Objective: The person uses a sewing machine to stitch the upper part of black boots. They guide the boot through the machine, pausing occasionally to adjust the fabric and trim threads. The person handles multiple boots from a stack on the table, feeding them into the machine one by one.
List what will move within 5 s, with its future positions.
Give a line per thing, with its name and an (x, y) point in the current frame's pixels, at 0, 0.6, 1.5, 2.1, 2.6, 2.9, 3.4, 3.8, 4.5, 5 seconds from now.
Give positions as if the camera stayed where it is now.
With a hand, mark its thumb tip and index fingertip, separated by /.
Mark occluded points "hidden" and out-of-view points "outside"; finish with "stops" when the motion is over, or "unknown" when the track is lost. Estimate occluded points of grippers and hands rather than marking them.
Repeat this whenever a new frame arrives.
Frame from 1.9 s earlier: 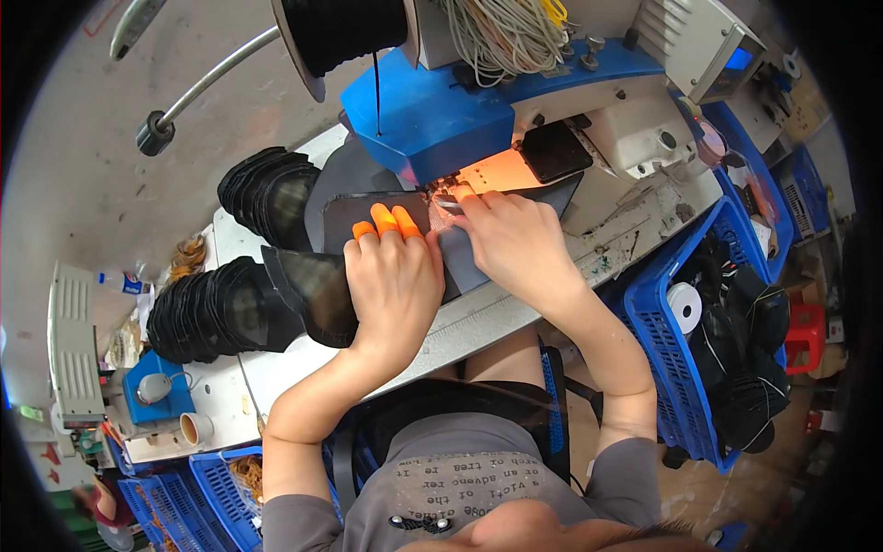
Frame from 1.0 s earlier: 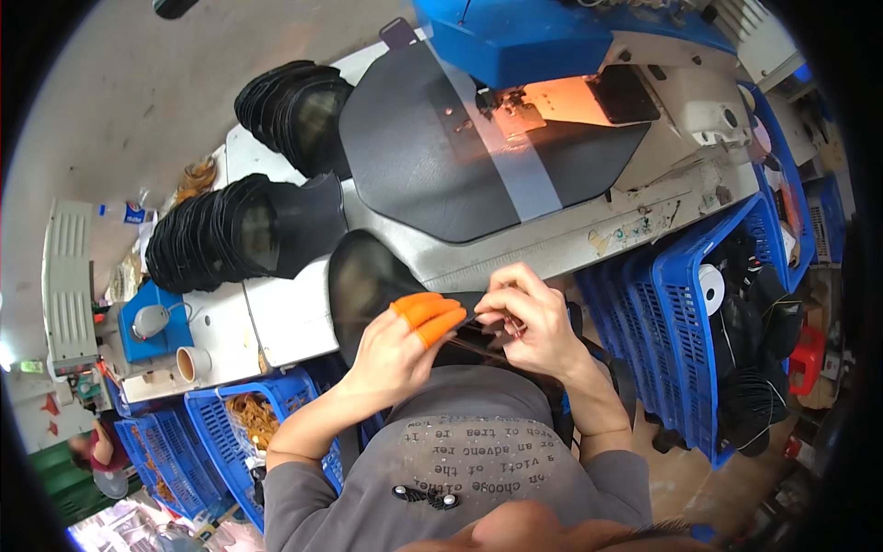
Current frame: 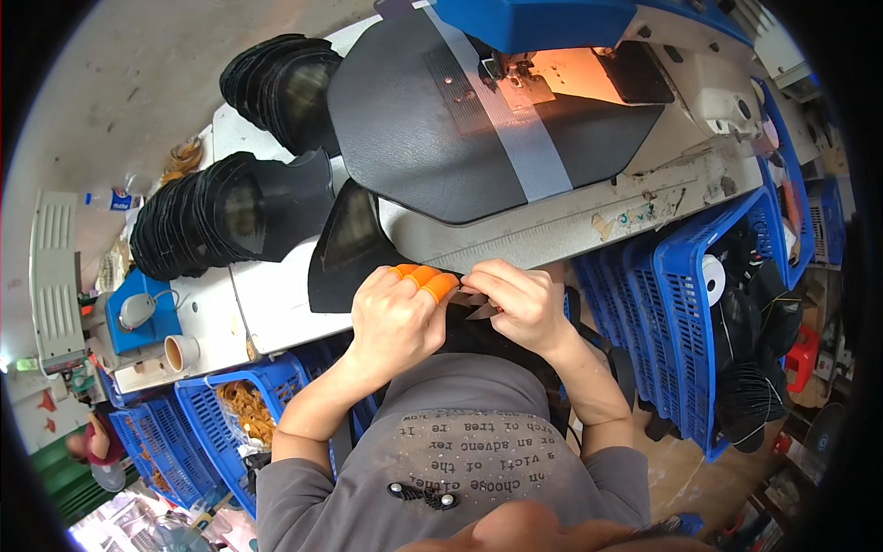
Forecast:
black boot upper: (353, 257) (358, 250) (361, 248) (359, 246) (358, 245) (353, 244) stops
thread snips: (483, 309) (501, 289) (513, 283) (501, 286) (496, 275) (495, 274) (489, 266) (480, 280) (474, 275) (481, 285)
left hand: (441, 296)/(444, 284) (439, 293)/(442, 284) (446, 289)/(437, 280) (447, 281)/(446, 271) (437, 277)/(429, 271) (436, 280)/(429, 270) (416, 266)/(409, 263) (425, 269)/(416, 263) (436, 273)/(431, 263) (430, 270)/(425, 262)
right hand: (487, 293)/(472, 278) (470, 290)/(468, 277) (470, 287)/(467, 276) (461, 284)/(464, 280) (455, 277)/(453, 275) (454, 276)/(449, 272) (446, 270)/(443, 266) (442, 268)/(446, 252) (451, 266)/(450, 258) (462, 272)/(453, 253)

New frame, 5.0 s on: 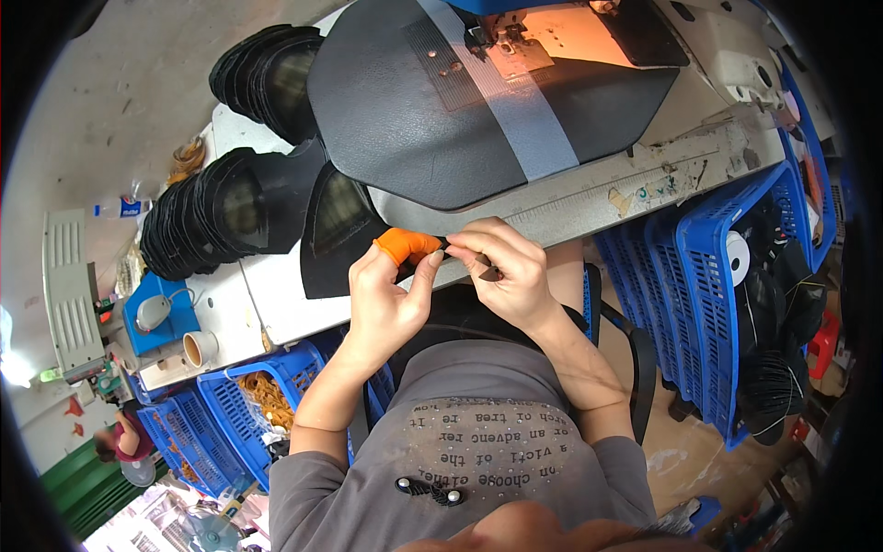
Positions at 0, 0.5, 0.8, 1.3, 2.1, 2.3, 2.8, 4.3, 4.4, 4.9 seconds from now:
black boot upper: (345, 232) (344, 233) (346, 234) (344, 233) (341, 233) (351, 221) (422, 279) (295, 264) (273, 250) (264, 203)
thread snips: (488, 270) (493, 260) (482, 274) (490, 263) (488, 254) (482, 251) (529, 245) (550, 252) (551, 250) (513, 246)
left hand: (434, 257)/(428, 248) (435, 260)/(431, 250) (438, 259)/(432, 252) (432, 257)/(425, 247) (419, 253)/(412, 247) (389, 247)/(380, 238) (378, 256)/(370, 242) (327, 314)/(308, 265) (301, 298)/(276, 254) (347, 169)/(337, 137)
right hand: (468, 256)/(456, 238) (461, 256)/(456, 243) (473, 263)/(456, 245) (453, 255)/(454, 243) (443, 263)/(450, 228) (437, 266)/(443, 237) (470, 263)/(483, 264) (505, 261)/(489, 257) (508, 257)/(491, 254) (476, 249)/(470, 252)

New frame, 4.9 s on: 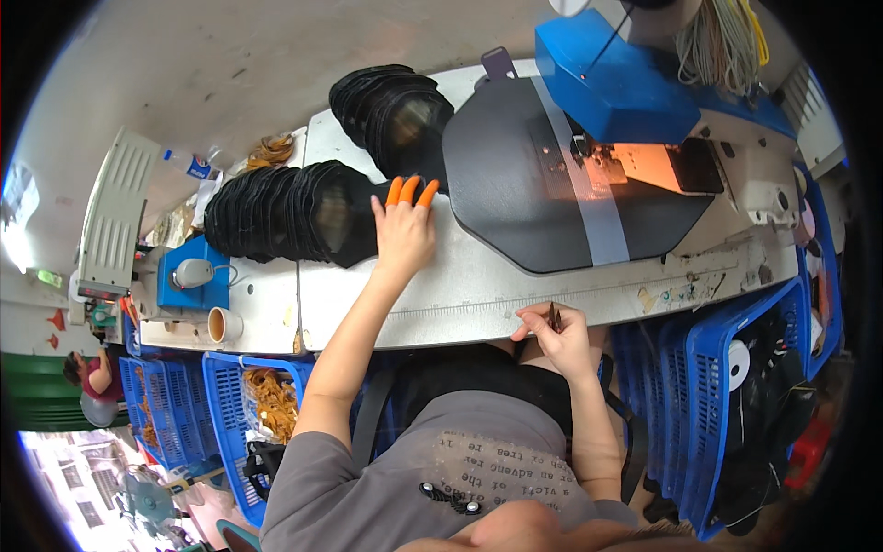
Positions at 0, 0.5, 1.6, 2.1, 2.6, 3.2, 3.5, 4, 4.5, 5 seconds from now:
black boot upper: (356, 218) (351, 195) stops
black boot upper: (419, 135) (419, 135) (400, 102) (462, 144) (494, 119) (492, 83) (499, 69) (498, 75) (520, 144) (516, 136)
thread snips: (555, 319) (566, 317) (568, 321) (616, 245) (605, 198) (602, 198) (618, 214) (622, 222) (618, 221) (598, 243)
left hand: (428, 216)/(428, 185) (459, 189)/(448, 160) (425, 102)/(425, 107) (559, 227)/(566, 199) (560, 204)/(576, 176) (542, 179)/(559, 159) (540, 174)/(559, 153) (538, 176)/(550, 157) (540, 199)/(562, 177) (507, 204)/(544, 184)
right hand: (525, 314)/(518, 316) (540, 311)/(534, 314) (543, 315)/(538, 318) (608, 238)/(611, 214) (601, 201)/(604, 179) (594, 188)/(597, 167) (618, 212)/(615, 185) (623, 214)/(618, 189) (620, 216)/(615, 190) (604, 244)/(588, 209)

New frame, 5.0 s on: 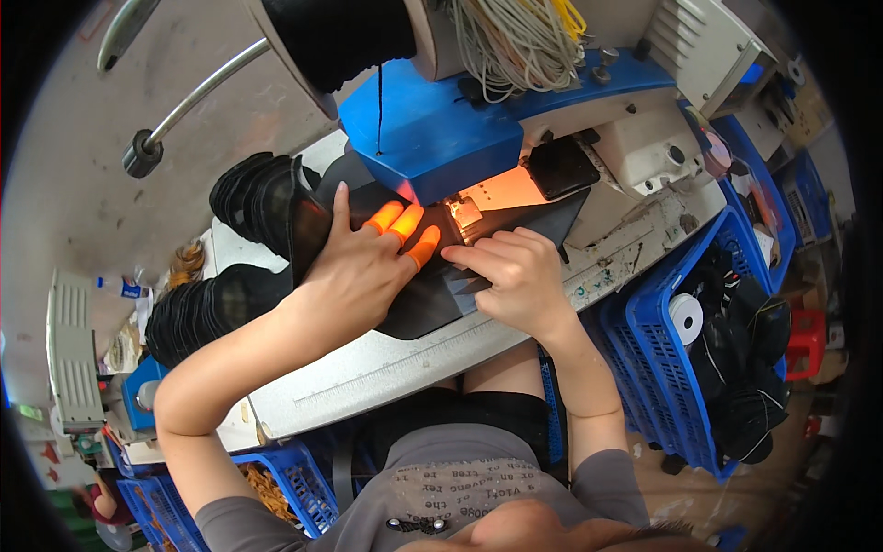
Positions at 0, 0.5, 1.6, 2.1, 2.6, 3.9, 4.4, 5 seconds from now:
black boot upper: (345, 228) (335, 217) (316, 208) (334, 275) (317, 270) (254, 307) stops
thread snips: (473, 282) (476, 287) (507, 280) (504, 279) (475, 242) (476, 225) (478, 216) (480, 223)
left hand: (377, 275)/(409, 242) (390, 272)/(417, 232) (373, 240)/(412, 205) (404, 246)/(404, 214) (395, 237)/(380, 213) (320, 316)/(291, 284) (372, 227)/(365, 203) (293, 183)/(304, 190)
right hand: (481, 279)/(453, 254) (484, 282)/(458, 255) (509, 274)/(484, 242) (508, 273)/(483, 243) (494, 262)/(484, 225) (467, 229)/(477, 209) (470, 224)/(482, 207) (465, 225)/(474, 209)

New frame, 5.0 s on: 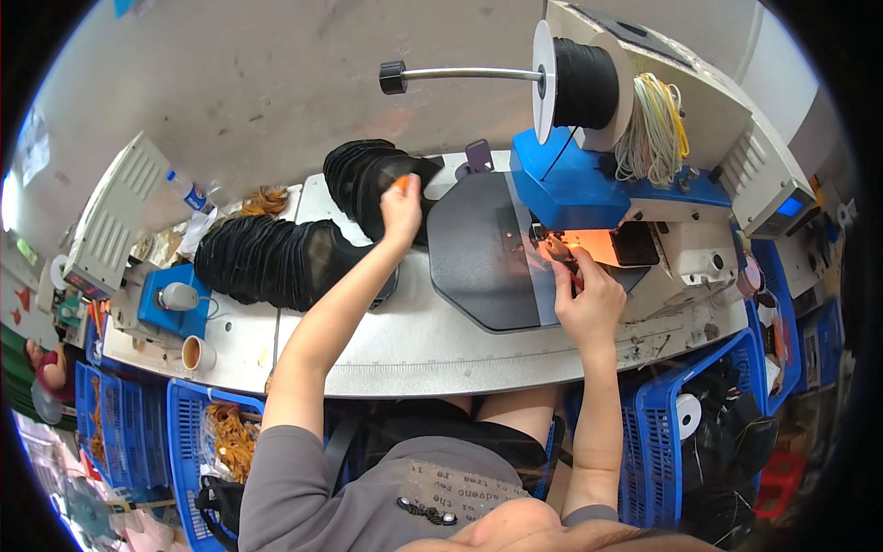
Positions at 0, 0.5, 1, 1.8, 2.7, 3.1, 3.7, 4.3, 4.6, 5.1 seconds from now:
black boot upper: (397, 182) (449, 223) (462, 210) (473, 168) (471, 215) (486, 230) (469, 195) (465, 236) (450, 237) (441, 250)
thread snips: (568, 266) (580, 278) (553, 275) (565, 279) (568, 287) (564, 288) (567, 289) (567, 289) (565, 275) (544, 255)
left hand: (413, 179)/(417, 189) (516, 298)/(523, 271) (522, 278)/(528, 251) (509, 250)/(521, 233) (511, 260)/(517, 240) (498, 276)/(519, 259) (492, 254)/(503, 229) (515, 253)/(508, 232) (502, 253)/(493, 229) (499, 281)/(479, 267)
right hand: (558, 264)/(568, 254) (579, 281)/(578, 266) (551, 279)/(555, 260) (561, 270)/(562, 253) (572, 285)/(568, 264) (566, 285)/(564, 267) (571, 289)/(566, 268) (570, 286)/(566, 267) (564, 290)/(571, 260) (552, 269)/(560, 265)

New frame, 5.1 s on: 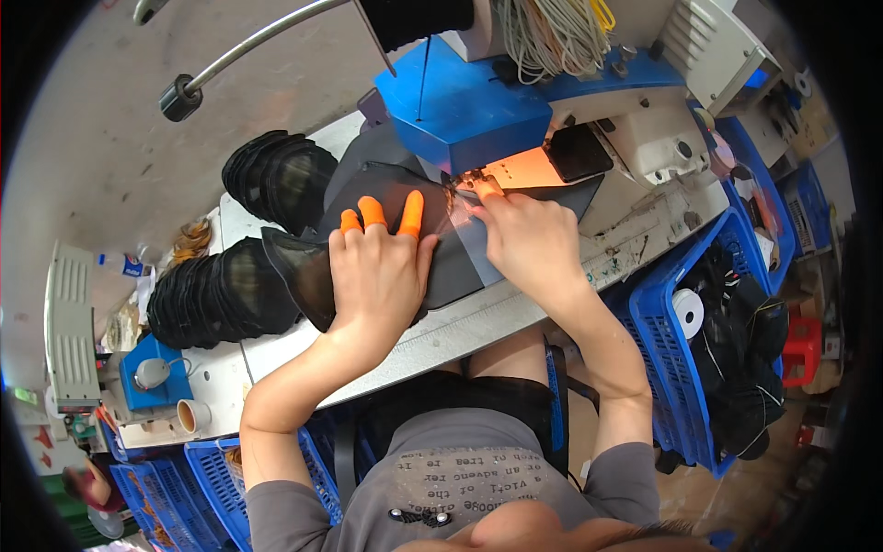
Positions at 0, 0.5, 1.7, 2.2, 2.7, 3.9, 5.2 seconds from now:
black boot upper: (324, 255) (294, 275) (262, 285) (266, 277) stops
black boot upper: (301, 182) (301, 182) (301, 182) (301, 182) (279, 193) (335, 177) (342, 122)
thread snips: (468, 197) (500, 210) (514, 212) (521, 208) (506, 207) (484, 209) (518, 225)
left hand: (425, 244)/(398, 236) (352, 298)/(335, 253) (342, 251)/(309, 230) (391, 205)/(385, 180) (346, 168)/(339, 166) (438, 228)/(450, 198) (421, 211)/(435, 186)
right hand: (481, 211)/(490, 201) (489, 217)/(497, 189) (498, 214)/(505, 186) (503, 212)/(511, 185) (493, 212)/(501, 185) (487, 210)/(479, 187) (503, 205)/(504, 193)

